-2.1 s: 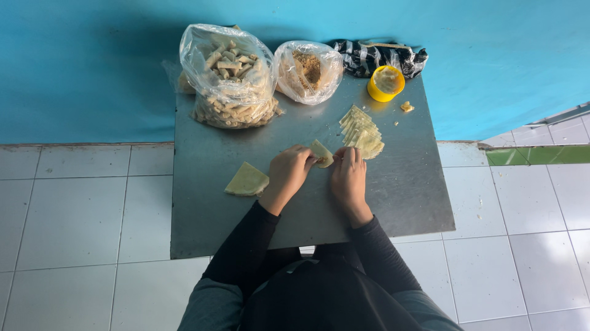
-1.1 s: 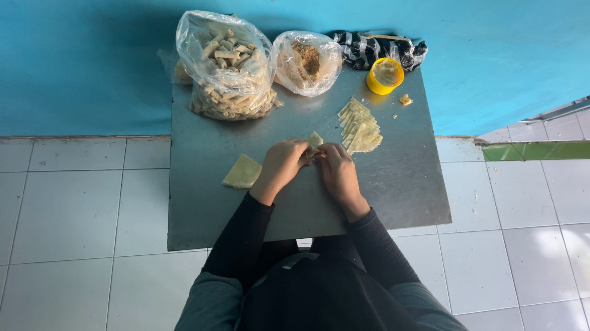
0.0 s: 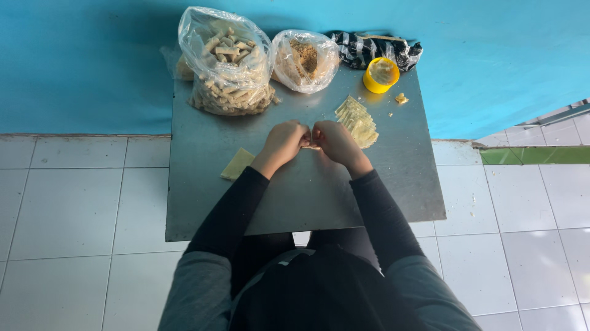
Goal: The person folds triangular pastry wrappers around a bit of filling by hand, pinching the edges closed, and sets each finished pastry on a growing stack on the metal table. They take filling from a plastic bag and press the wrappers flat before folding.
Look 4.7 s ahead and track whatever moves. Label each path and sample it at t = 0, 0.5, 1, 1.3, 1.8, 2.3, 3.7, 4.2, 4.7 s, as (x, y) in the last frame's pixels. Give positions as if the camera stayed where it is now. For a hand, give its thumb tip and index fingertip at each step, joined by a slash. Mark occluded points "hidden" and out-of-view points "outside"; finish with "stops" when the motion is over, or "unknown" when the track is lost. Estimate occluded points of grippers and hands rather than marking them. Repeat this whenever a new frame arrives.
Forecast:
triangular pastry wrapper: (310, 144) (311, 140) (313, 138) (313, 138) (315, 125) (258, 27) hidden hidden hidden
triangular pastry wrapper: hidden hidden hidden hidden hidden hidden (362, 135) (344, 134) (318, 139)
triangular pastry wrapper: hidden hidden hidden hidden hidden (363, 136) (368, 135) (394, 122) (372, 140)
left hand: (308, 138)/(306, 138) (310, 141)/(305, 138) (312, 137)/(303, 133) (311, 140)/(305, 137) (312, 111)/(305, 110) (259, 27)/(247, 34) (361, 123)/(356, 130) (333, 130)/(331, 131) (305, 140)/(302, 140)
right hand: (310, 142)/(317, 137) (314, 142)/(321, 138) (316, 137)/(321, 134) (316, 141)/(320, 135) (324, 106)/(332, 102) (362, 142)/(364, 134) (371, 131)/(371, 130) (406, 116)/(402, 113) (333, 156)/(332, 143)

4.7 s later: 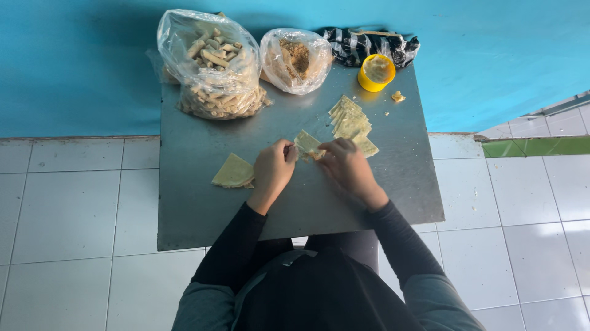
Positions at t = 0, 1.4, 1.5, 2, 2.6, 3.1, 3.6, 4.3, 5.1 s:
small clear plastic spoon: hidden (305, 66) (308, 62) (309, 58) (311, 64) (325, 139) (316, 150) (339, 123) (295, 71)
left hand: (295, 146)/(292, 146) (286, 140)/(283, 139) (287, 140)/(282, 139) (287, 142)/(283, 138) (287, 141)/(282, 133) (290, 147)/(284, 135) (282, 146)/(285, 134) (292, 146)/(289, 134) (297, 144)/(292, 132)
right hand: (324, 162)/(323, 149) (315, 72)/(314, 67) (317, 66)/(317, 63) (320, 52)/(315, 53) (337, 57)/(326, 57) (349, 128)/(338, 128) (331, 153)/(325, 152) (367, 127)/(356, 126) (319, 152)/(325, 141)

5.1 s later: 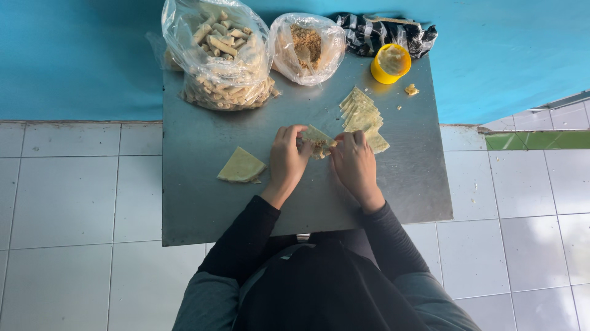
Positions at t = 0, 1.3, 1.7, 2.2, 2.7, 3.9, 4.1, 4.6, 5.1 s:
triangular pastry wrapper: (318, 142) (314, 139) (317, 144) (314, 139) (315, 142) (316, 124) (315, 123) hidden hidden
triangular pastry wrapper: (378, 143) (378, 143) (378, 143) (378, 143) (378, 143) (378, 143) (361, 145) (363, 154) (314, 149)
left hand: (310, 141)/(305, 129) (311, 154)/(310, 147) (313, 144)/(308, 140) (310, 147)/(309, 146) (312, 148)/(309, 146) (312, 107)/(302, 101) (316, 128)/(308, 119) (235, 34)/(202, 11) (308, 137)/(305, 135)
right hand: (332, 150)/(339, 139) (317, 152)/(314, 145) (317, 144)/(321, 135) (316, 148)/(320, 143) (320, 152)/(322, 144) (322, 102)/(331, 100) (350, 141)/(360, 131) (357, 156)/(362, 152) (320, 146)/(321, 136)

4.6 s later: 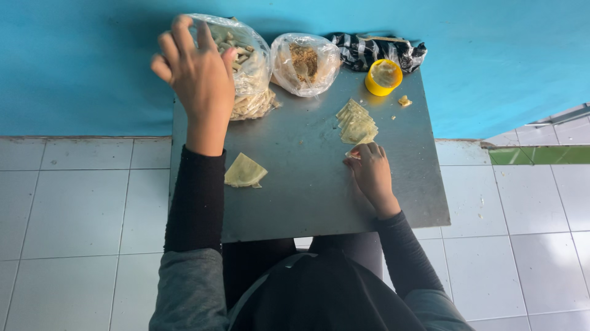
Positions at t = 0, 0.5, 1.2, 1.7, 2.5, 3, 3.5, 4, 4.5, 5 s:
triangular pastry wrapper: (353, 154) (308, 148) (322, 142) (318, 142) (320, 144) (322, 144) stops
small clear plastic spoon: (303, 74) (303, 74) (304, 74) (311, 57) (333, 93) (338, 150) (337, 155) (345, 85) (306, 75) (306, 75)
left hand: (234, 45)/(205, 25) (304, 141)/(300, 139) (310, 144)/(306, 139) (302, 139)/(303, 134) (303, 143)/(299, 136) (307, 144)/(303, 136) (310, 142)/(307, 135) (314, 143)/(314, 136) stops
right hand: (350, 159)/(355, 155) (315, 149)/(315, 140) (305, 81)/(308, 71) (328, 53)/(321, 51) (366, 90)/(355, 91) (362, 144)/(354, 144) (354, 162)/(348, 157) (364, 90)/(357, 86) (335, 148)/(339, 141) (337, 148)/(341, 145)

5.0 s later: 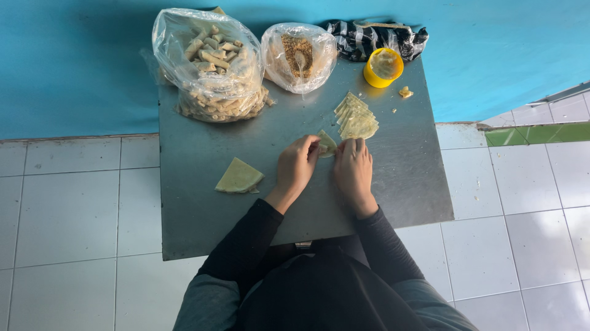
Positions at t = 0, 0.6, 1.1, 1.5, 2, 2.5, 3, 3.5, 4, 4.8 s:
triangular pastry wrapper: (326, 144) (326, 145) (325, 146) (323, 148) (321, 151) (328, 150) (328, 159) (324, 154) (324, 148) (326, 133)
left hand: (319, 148)/(317, 139) (318, 149)/(316, 141) (317, 150)/(315, 141) (318, 154)/(316, 145) (316, 169)/(316, 151) (325, 165)/(321, 154) (326, 158)/(323, 157) (325, 154)/(318, 149) (320, 148)/(315, 146) (331, 140)/(323, 131)
right hand: (338, 151)/(342, 147) (341, 150)/(343, 146) (338, 150)/(342, 148) (333, 151)/(336, 147) (324, 164)/(321, 153) (331, 161)/(329, 154) (327, 156)/(331, 152) (328, 151)/(337, 145) (327, 151)/(334, 144) (356, 114)/(363, 109)

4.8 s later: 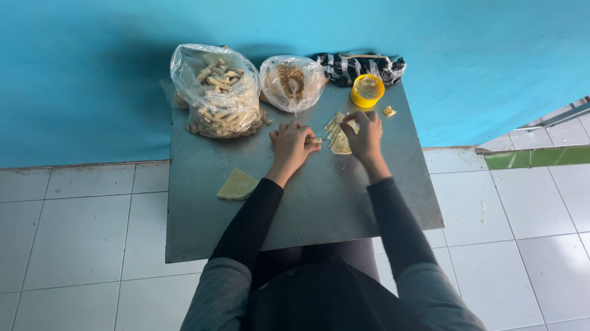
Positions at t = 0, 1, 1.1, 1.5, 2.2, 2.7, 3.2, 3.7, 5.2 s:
triangular pastry wrapper: hidden hidden hidden (353, 133) (315, 152) (308, 151) (307, 151) (310, 153) (312, 154)
triangular pastry wrapper: hidden (347, 139) (348, 135) (376, 127) (363, 147) stops
small clear plastic spoon: (294, 93) (294, 93) (294, 93) (294, 93) (294, 93) (298, 86) (306, 88) (322, 107) (297, 89)
left hand: (318, 147)/(310, 139) (331, 146)/(331, 142) (337, 140)/(334, 137) (346, 137)/(339, 135) (307, 152)/(301, 149) (295, 151)/(292, 148) (298, 151)/(294, 148) (297, 154)/(294, 149) (304, 155)/(300, 148)
right hand: (339, 124)/(345, 120) (342, 152)/(346, 142) (345, 145)/(347, 139) (383, 122)/(380, 123) (321, 132)/(323, 114) (299, 87)/(298, 84) (315, 80)/(308, 82) (345, 105)/(339, 104) (304, 99)/(311, 80)

